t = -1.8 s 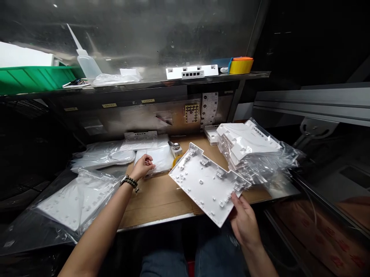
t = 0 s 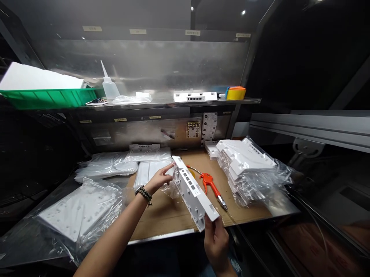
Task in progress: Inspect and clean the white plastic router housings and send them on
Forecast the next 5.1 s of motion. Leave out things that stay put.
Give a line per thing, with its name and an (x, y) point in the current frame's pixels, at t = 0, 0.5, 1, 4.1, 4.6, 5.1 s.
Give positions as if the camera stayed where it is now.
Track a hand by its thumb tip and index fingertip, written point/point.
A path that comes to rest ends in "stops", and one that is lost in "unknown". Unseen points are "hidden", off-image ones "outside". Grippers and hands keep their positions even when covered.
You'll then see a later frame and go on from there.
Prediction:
white router housing: (193, 194) (195, 197) (198, 208) hidden hidden (81, 208)
white router housing: hidden hidden hidden outside (226, 171) (162, 223)
clear plastic bag: (171, 185) (175, 187) (180, 176) hidden hidden (87, 215)
left hand: (172, 179)/(177, 164) (174, 180)/(180, 165) (167, 187)/(184, 173) unknown
right hand: (207, 220)/(205, 213) (213, 227)/(210, 218) (218, 223)/(215, 217) outside (286, 190)/(280, 170) (206, 225)/(205, 207)

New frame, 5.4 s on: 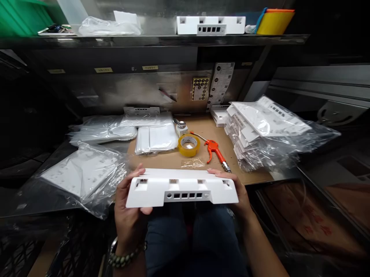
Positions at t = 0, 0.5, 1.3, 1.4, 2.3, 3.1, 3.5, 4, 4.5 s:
white router housing: (182, 189) (195, 190) (180, 183) (180, 183) (189, 182) (163, 185) (146, 183) (143, 181) (141, 171)
left hand: (152, 204)/(138, 173) (139, 178)/(159, 171) (140, 199)/(145, 176) (140, 199)/(147, 177) (152, 188)/(161, 186) (134, 190)/(142, 179) (119, 192)/(120, 177) (120, 191)/(124, 177) (115, 177)/(127, 165)
right hand: (216, 190)/(217, 177) (233, 197)/(232, 190) (232, 188)/(221, 178) (232, 188)/(220, 178) (230, 183)/(229, 174) (206, 198)/(198, 189) (186, 143)/(189, 143) (186, 122)/(185, 121) (183, 124)/(183, 124)

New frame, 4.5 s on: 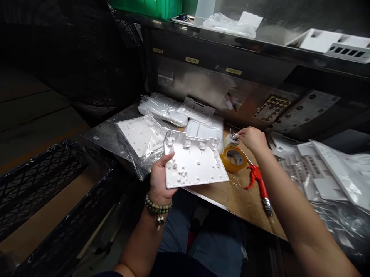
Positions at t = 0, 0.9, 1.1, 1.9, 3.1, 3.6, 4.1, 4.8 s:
white router housing: (194, 161) (194, 165) (194, 166) hidden (182, 183) (200, 192) (205, 185) (227, 177)
small white cleaning wipe: (236, 136) (188, 198) (200, 195) (232, 187) (265, 165) (267, 167) (259, 167) (252, 166)
right hand: (238, 136)/(237, 136) (195, 204)/(189, 199) (203, 201)/(199, 196) (236, 193)/(235, 188) (273, 171)/(271, 165) (274, 171)/(271, 165) (260, 172)/(261, 168) (251, 175)/(257, 169)

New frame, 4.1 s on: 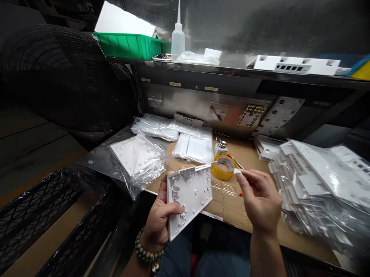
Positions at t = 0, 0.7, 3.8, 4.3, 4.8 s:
white router housing: (190, 196) (205, 186) (107, 250) (140, 233) (169, 218)
orange air blow gun: hidden hidden outside (227, 255) (257, 181)
small white cleaning wipe: (238, 172) (222, 172) hidden hidden hidden
left hand: (183, 208)/(172, 173) (214, 202)/(200, 173) (101, 257)/(98, 248) unknown
right hand: (238, 177)/(240, 173) (223, 180)/(224, 174) outside (227, 272)/(217, 264) (250, 178)/(252, 172)

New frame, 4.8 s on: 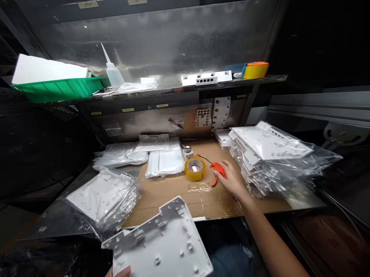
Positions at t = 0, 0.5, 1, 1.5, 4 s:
white router housing: (159, 245) (223, 208) (242, 197) (205, 181) (94, 197)
clear plastic bag: hidden (167, 161) (170, 160) (166, 162) (97, 204)
left hand: (122, 247)/(128, 244) (179, 179)/(179, 179) (172, 169)/(168, 164) (171, 163)/(168, 162) (108, 215)/(53, 238)
right hand: (212, 170)/(215, 164) (249, 209)/(238, 207) (269, 206)/(259, 201) (218, 195)/(213, 194) (98, 210)/(85, 214)

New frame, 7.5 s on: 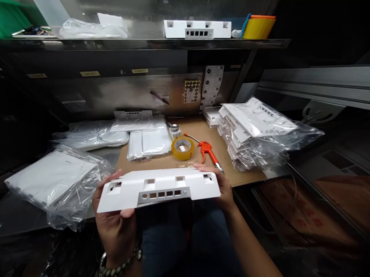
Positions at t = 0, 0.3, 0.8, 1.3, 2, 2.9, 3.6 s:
white router housing: (159, 189) (170, 187) (181, 185) (174, 182) (169, 188) (174, 192) (170, 188)
left hand: (134, 207)/(112, 176) (144, 208)/(121, 177) (135, 206)/(126, 174) (126, 202)/(138, 182) (106, 224)/(131, 192) (153, 203)/(153, 199) (151, 203)/(150, 197)
right hand: (202, 181)/(200, 170) (204, 183)/(205, 171) (208, 184)/(211, 171) (217, 180)/(219, 165) (222, 190)/(209, 183) (217, 179)/(213, 169) (210, 177)/(206, 173)

